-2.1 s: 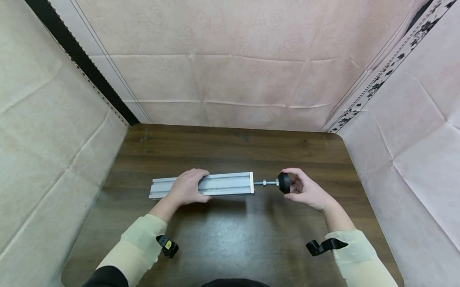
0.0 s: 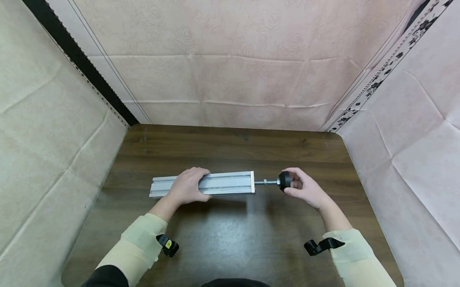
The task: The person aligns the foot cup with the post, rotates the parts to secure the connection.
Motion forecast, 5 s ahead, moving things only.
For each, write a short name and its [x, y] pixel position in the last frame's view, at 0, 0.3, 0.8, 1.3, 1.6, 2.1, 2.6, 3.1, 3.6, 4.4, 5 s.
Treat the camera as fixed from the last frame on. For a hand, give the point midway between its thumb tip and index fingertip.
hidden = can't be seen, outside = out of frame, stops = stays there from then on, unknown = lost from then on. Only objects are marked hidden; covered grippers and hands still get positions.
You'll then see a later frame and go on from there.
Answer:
silver aluminum post: [202, 184] [203, 184] [202, 184] [202, 184] [202, 184] [202, 184] [201, 184] [202, 189] [203, 192] [206, 197] [208, 199]
black foot cup with threaded stem: [280, 182] [281, 181] [280, 180] [280, 181] [279, 181] [279, 181] [277, 181] [275, 186] [273, 193] [271, 203] [271, 203]

